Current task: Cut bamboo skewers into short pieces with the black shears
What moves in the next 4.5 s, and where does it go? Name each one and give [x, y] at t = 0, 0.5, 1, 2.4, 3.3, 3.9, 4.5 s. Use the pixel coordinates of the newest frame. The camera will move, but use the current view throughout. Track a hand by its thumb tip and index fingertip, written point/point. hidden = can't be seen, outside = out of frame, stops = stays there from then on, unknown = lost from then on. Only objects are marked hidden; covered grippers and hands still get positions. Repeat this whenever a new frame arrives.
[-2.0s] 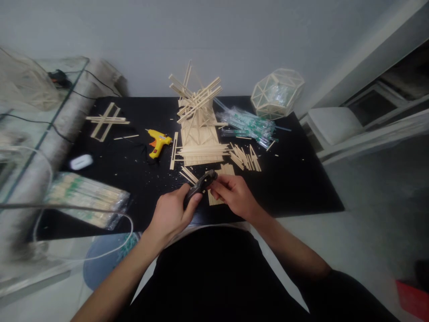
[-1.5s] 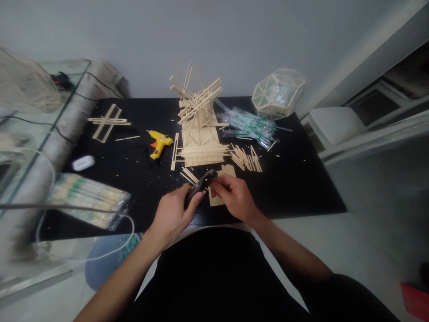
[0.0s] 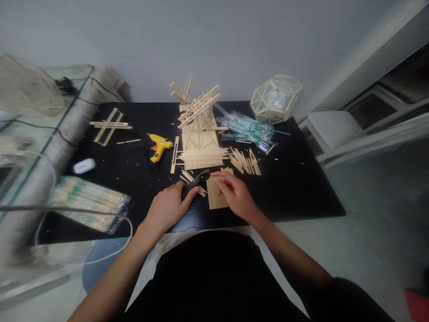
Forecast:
black shears: [195, 182] [192, 178] [169, 173] [140, 167] [163, 185] [162, 188] [152, 192]
bamboo skewer: [216, 176] [218, 175] [207, 182] [171, 186] [178, 190] stops
left hand: [197, 188]/[185, 196] [194, 184]/[184, 193] [180, 182]/[186, 190] [161, 175]/[156, 178] [181, 194]/[179, 190] [183, 196]/[178, 197] [155, 202]/[153, 192]
right hand: [217, 181]/[210, 176] [217, 181]/[212, 177] [231, 167]/[235, 170] [181, 190]/[182, 191] [183, 195]/[180, 199] [184, 197]/[181, 203] [183, 197]/[177, 198]

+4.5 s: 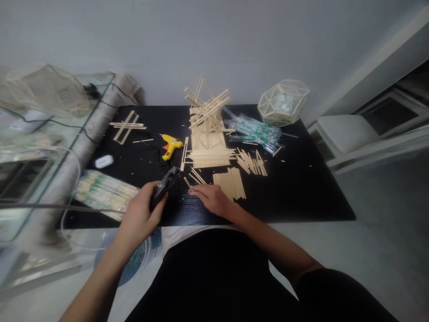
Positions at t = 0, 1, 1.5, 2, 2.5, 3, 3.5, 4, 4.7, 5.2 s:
black shears: [164, 186] [181, 190] [181, 191] [166, 187] [185, 189] [199, 188] [204, 189] [205, 190] [202, 196] [198, 187]
bamboo skewer: [188, 184] [184, 183] [183, 182] [175, 185] [194, 187] [205, 186] [212, 188] [217, 196] [225, 207] [222, 190]
left hand: [166, 195]/[164, 187] [170, 201]/[169, 188] [155, 205]/[163, 200] [160, 195]/[163, 185] [181, 195]/[179, 209] [198, 193]/[194, 206] [202, 195]/[197, 206] [204, 197]/[197, 204] [208, 197]/[195, 207] [199, 192]/[187, 207]
right hand: [192, 193]/[186, 194] [192, 193]/[186, 197] [190, 194]/[188, 199] [205, 179]/[202, 176] [202, 172]/[204, 177] [208, 186]/[207, 195] [210, 185]/[211, 196] [214, 187]/[215, 197] [206, 184]/[210, 188] [218, 172]/[221, 176]

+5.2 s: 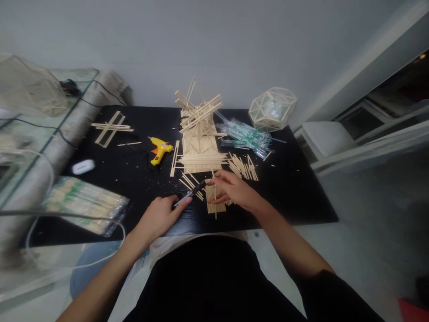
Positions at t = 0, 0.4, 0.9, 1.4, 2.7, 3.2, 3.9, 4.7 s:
black shears: [190, 193] [194, 188] [199, 184] [181, 157] [164, 173] [158, 172] [146, 171] [144, 171]
bamboo skewer: [214, 197] [201, 219] [205, 218] [191, 190] [184, 194] stops
left hand: [190, 199]/[177, 215] [202, 198]/[200, 200] [203, 194]/[201, 197] [187, 168]/[182, 173] [176, 183]/[173, 188] [174, 180]/[169, 185] [168, 178]/[164, 181] [167, 179]/[164, 183]
right hand: [210, 178]/[213, 182] [199, 193]/[200, 195] [201, 187]/[204, 192] [249, 169]/[249, 174] [244, 176]/[253, 185] [241, 180]/[254, 192] [241, 180]/[253, 192] [196, 191]/[196, 191]

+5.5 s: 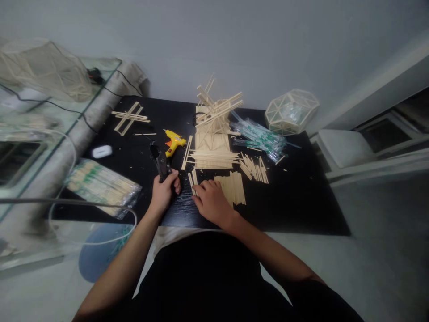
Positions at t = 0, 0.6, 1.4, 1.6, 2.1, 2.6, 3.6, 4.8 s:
left hand: [179, 171]/[176, 176] [181, 170]/[177, 175] [180, 169]/[177, 174] [180, 170]/[176, 175] [172, 167]/[168, 173] [168, 166]/[166, 170] [170, 169]/[171, 170] [170, 169]/[172, 170]
right hand: [193, 196]/[193, 191] [126, 273]/[115, 280] [103, 296]/[84, 307] [99, 294]/[81, 303] [108, 275]/[84, 277] [116, 266]/[88, 275] [163, 252]/[163, 252] [201, 171]/[202, 173]

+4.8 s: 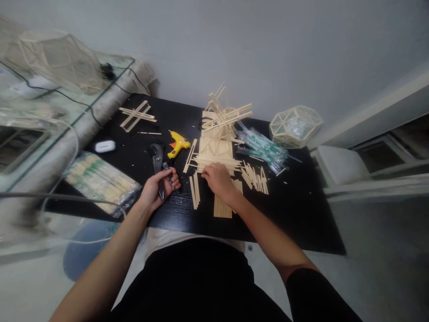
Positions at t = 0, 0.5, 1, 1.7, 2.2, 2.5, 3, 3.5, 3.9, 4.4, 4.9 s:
right hand: [202, 175]/[204, 177] [207, 175]/[205, 178] [208, 173]/[207, 177] [208, 179]/[204, 180] [208, 178]/[205, 180] [210, 173]/[210, 173] [203, 179]/[204, 181] [201, 179]/[202, 181] [203, 178]/[203, 180] [207, 180]/[202, 183] [303, 123]/[300, 123]

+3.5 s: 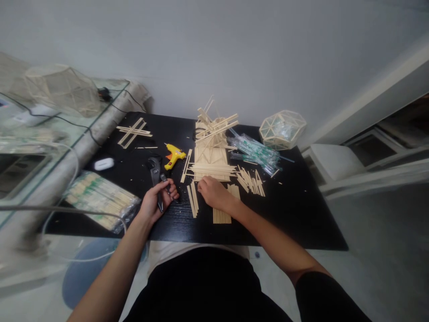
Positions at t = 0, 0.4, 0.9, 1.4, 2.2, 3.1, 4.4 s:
black shears: [156, 176] [157, 176] [156, 176] [158, 175] [158, 176] [158, 177] [205, 208]
bamboo skewer: hidden hidden hidden hidden hidden [213, 172] [223, 202]
left hand: [171, 182]/[172, 183] [171, 182]/[172, 183] [171, 182]/[172, 183] [170, 183]/[171, 183] [170, 182]/[172, 182] [173, 183]/[175, 183] [208, 224]/[206, 216]
right hand: [199, 188]/[200, 190] [200, 186]/[201, 188] [205, 188]/[201, 192] [289, 126]/[287, 126] [252, 154]/[252, 154] [230, 175]/[230, 177] [218, 205]/[218, 207]

